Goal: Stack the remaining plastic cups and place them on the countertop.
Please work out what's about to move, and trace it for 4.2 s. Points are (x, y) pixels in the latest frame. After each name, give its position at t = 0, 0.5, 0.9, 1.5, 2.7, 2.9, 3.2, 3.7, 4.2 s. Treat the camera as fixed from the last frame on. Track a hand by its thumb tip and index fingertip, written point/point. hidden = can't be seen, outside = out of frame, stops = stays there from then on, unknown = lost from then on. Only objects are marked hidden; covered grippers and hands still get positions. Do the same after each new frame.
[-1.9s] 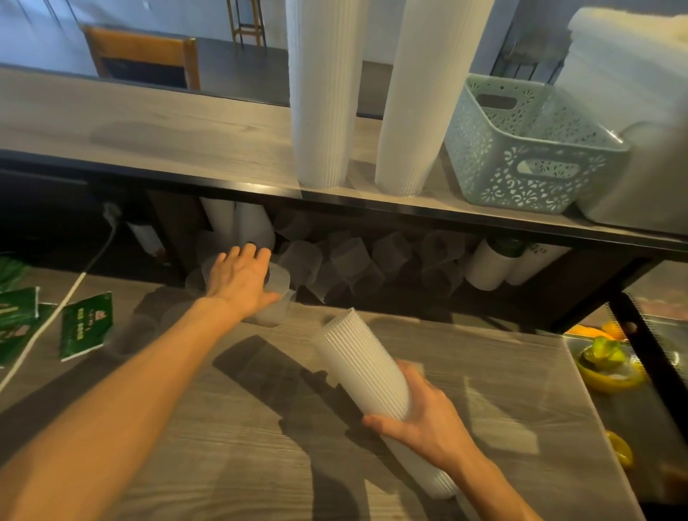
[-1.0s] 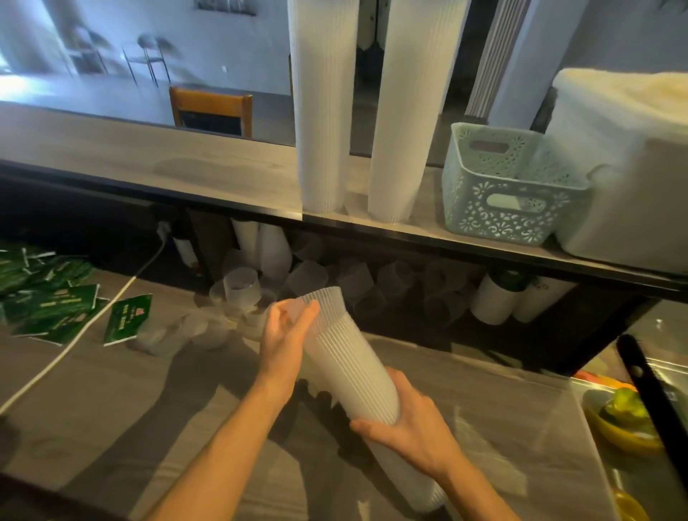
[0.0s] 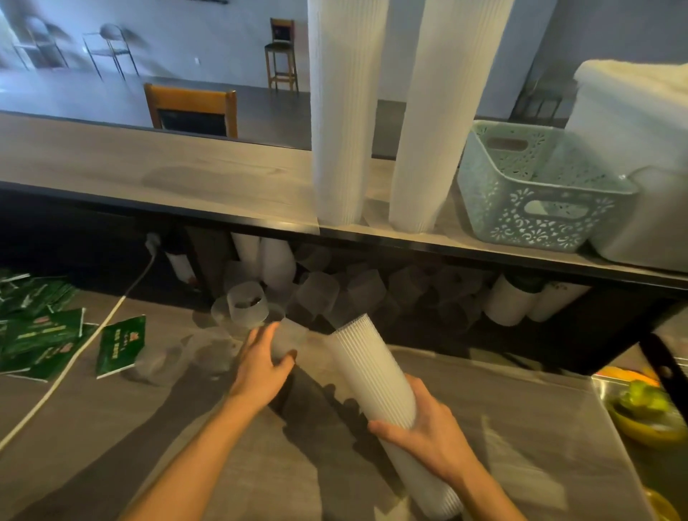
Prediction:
tall stack of ribbed plastic cups: (392, 414) (386, 407) (391, 409) (376, 406) (300, 284) (283, 235) (243, 135) (261, 116) (268, 113)
clear ribbed plastic cup: (288, 339) (277, 336) (279, 323) (291, 314) hidden hidden hidden hidden hidden
left hand: (293, 353)/(277, 321) (281, 352)/(292, 315) (295, 330)/(283, 310) (297, 291)/(298, 276) (279, 302)/(283, 261) (282, 280)/(263, 219) (256, 195)/(213, 117) (271, 163)/(227, 97) (274, 157)/(243, 108)
right hand: (370, 425)/(394, 374) (361, 417)/(389, 369) (363, 421)/(392, 371) (353, 429)/(377, 361) (273, 304)/(309, 252) (271, 232)/(289, 204) (253, 156)/(272, 131) (234, 162)/(256, 126) (240, 172)/(281, 140)

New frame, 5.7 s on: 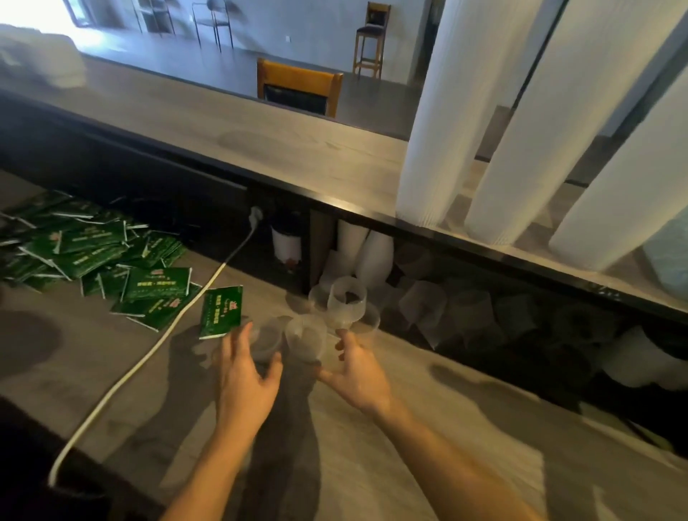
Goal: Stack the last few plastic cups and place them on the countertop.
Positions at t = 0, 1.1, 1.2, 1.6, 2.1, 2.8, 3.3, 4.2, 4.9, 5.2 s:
ribbed plastic cup, base of short stack: (305, 336) (358, 368) (365, 379) (382, 416) (381, 441) (382, 438) (402, 395) (432, 386) (429, 420) (425, 426)
clear ribbed plastic cup: (263, 338) (266, 342) (283, 349) (350, 390) (365, 410) hidden hidden hidden hidden hidden
clear ribbed plastic cup: (346, 300) (346, 300) (346, 300) (346, 300) (346, 300) (346, 300) (346, 298) (350, 341) (402, 413) hidden
left hand: (277, 358)/(250, 326) (287, 348)/(258, 312) (301, 345)/(270, 314) (356, 394)/(341, 350) (375, 416)/(363, 365) (380, 434)/(377, 387) (362, 313)/(321, 282) (366, 373)/(338, 325) (407, 399)/(419, 375) (431, 400)/(432, 353)
right hand: (311, 366)/(332, 326) (338, 383)/(369, 345) (344, 395)/(376, 348) (352, 449)/(386, 373) (350, 470)/(388, 395) (346, 461)/(384, 395) (369, 410)/(411, 364) (404, 405)/(438, 362) (396, 454)/(426, 370) (389, 458)/(421, 375)

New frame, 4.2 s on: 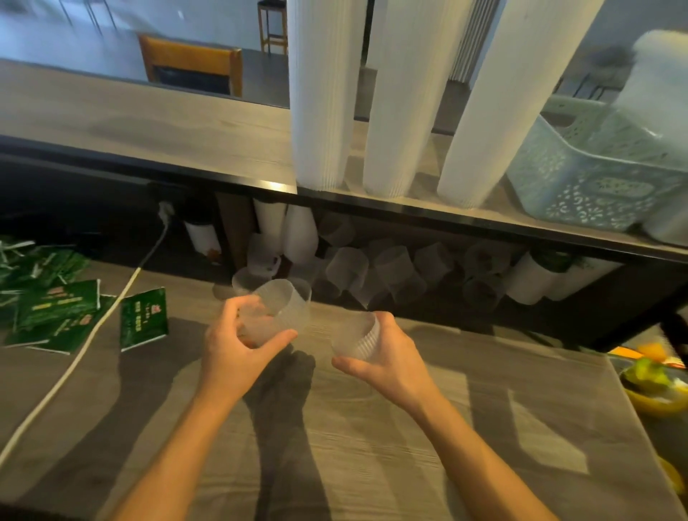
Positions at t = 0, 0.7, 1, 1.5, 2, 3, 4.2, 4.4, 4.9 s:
ribbed plastic cup, base of short stack: (355, 335) (351, 364) (347, 369) (347, 355) (360, 352) (355, 388) (333, 331) (330, 334) (325, 349)
clear ribbed plastic cup: (273, 312) (325, 363) hidden hidden hidden hidden hidden hidden hidden
clear ribbed plastic cup: (298, 290) (298, 290) (298, 290) (298, 290) (297, 292) (331, 366) hidden hidden hidden
clear ribbed plastic cup: (247, 283) (247, 283) (247, 283) (247, 283) (247, 283) (247, 283) (253, 279) (260, 283) (287, 318)
left hand: (292, 337)/(259, 299) (325, 349)/(336, 326) (345, 344)/(346, 304) (306, 307)/(278, 288) (313, 300)/(287, 282) (340, 367)/(325, 332) (272, 286)/(230, 276) (272, 278)/(242, 274) (288, 314)/(281, 289)
right hand: (333, 358)/(361, 314) (327, 402)/(347, 323) (321, 407)/(343, 327) (323, 384)/(354, 327) (338, 377)/(369, 327) (332, 423)/(355, 356) (310, 354)/(341, 311) (307, 356)/(339, 314) (298, 376)/(338, 316)

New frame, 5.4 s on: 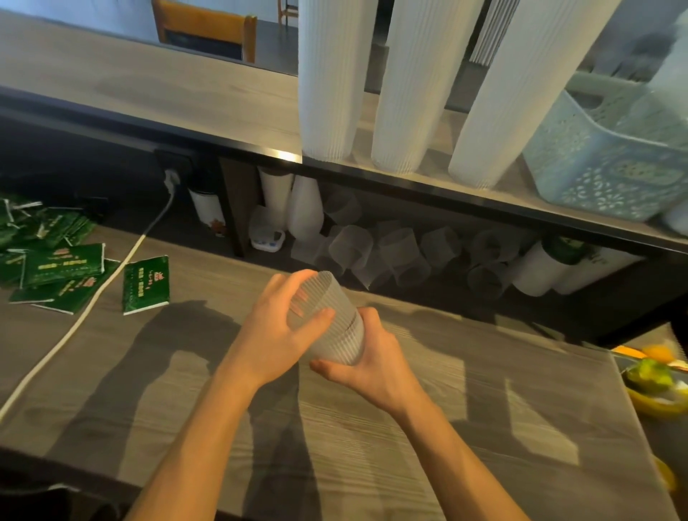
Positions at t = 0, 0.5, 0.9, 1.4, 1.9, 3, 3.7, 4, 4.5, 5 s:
ribbed plastic cup, base of short stack: (341, 337) (330, 330) (326, 313) (325, 295) (340, 304) (335, 336) (367, 315) (393, 313) (395, 330) (380, 350)
clear ribbed plastic cup: (267, 227) (267, 227) (267, 227) (265, 221) (266, 227) (321, 317) hidden hidden hidden hidden
clear ribbed plastic cup: (350, 247) (350, 247) (350, 247) (350, 247) (350, 247) (350, 247) (350, 247) (353, 245) (333, 283) (345, 324)
left hand: (331, 307)/(323, 273) (334, 318)/(322, 272) (309, 258)/(294, 245) (269, 236)/(270, 202) (268, 243)/(264, 219) (328, 295)/(330, 276) (363, 242)/(324, 232) (368, 263)/(338, 259) (343, 295)/(320, 271) (343, 326)/(338, 285)
right hand: (311, 364)/(345, 318) (300, 359)/(334, 306) (300, 337)/(336, 290) (300, 318)/(337, 280) (316, 324)/(351, 293) (311, 365)/(338, 301) (344, 340)/(382, 298) (369, 337)/(409, 300) (372, 357)/(408, 316) (359, 386)/(382, 322)

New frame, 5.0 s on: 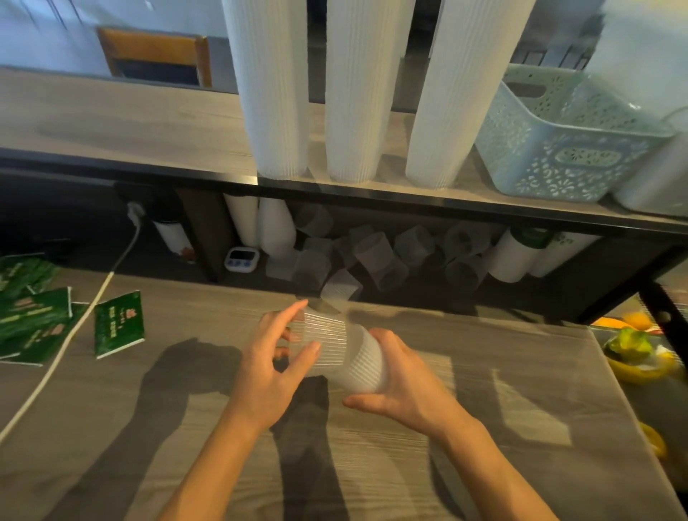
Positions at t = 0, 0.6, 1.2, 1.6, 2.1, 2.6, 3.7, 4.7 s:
ribbed plastic cup, base of short stack: (360, 362) (351, 372) (357, 376) (363, 380) (375, 384) (378, 390) (370, 329) (381, 369)
clear ribbed plastic cup: (341, 290) (341, 290) (309, 369) (294, 350) (342, 356) hidden hidden hidden
clear ribbed plastic cup: (311, 270) (311, 270) (311, 270) (311, 270) (311, 270) (311, 270) (311, 258) (336, 332)
left hand: (317, 344)/(309, 303) (332, 349)/(335, 319) (325, 378)/(301, 336) (312, 341)/(290, 328) (363, 357)/(343, 320) (387, 384)/(382, 340) (337, 266)/(308, 247) (344, 314)/(318, 297)
right hand: (341, 402)/(360, 332) (333, 412)/(349, 339) (344, 412)/(368, 348) (350, 415)/(371, 351) (357, 416)/(381, 364) (355, 426)/(370, 366) (354, 354)/(383, 317) (368, 398)/(392, 352)

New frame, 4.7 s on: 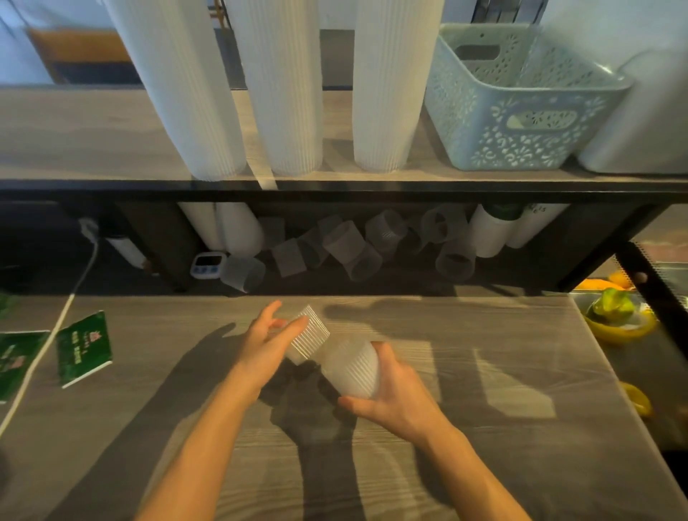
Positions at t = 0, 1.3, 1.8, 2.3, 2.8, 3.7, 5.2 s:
ribbed plastic cup, base of short stack: (351, 367) (317, 382) (314, 345) (317, 340) (314, 346) (315, 375) (345, 341)
clear ribbed plastic cup: (305, 333) (291, 365) hidden hidden hidden hidden hidden
clear ribbed plastic cup: (243, 273) (243, 273) (243, 273) (251, 265) (251, 279) (292, 358) hidden
clear ribbed plastic cup: (289, 258) (289, 258) (289, 258) (289, 258) (289, 258) (289, 258) (287, 292)
left hand: (308, 315)/(284, 298) (306, 367)/(299, 334) (265, 290)/(249, 283) (251, 259)/(221, 270) (260, 280)/(238, 277) (307, 371)/(293, 324) (303, 279)/(275, 279)
right hand: (339, 400)/(363, 347) (300, 419)/(321, 345) (301, 383)/(327, 322) (300, 375)/(332, 320) (298, 378)/(331, 324) (298, 413)/(322, 344) (329, 373)/(361, 325)

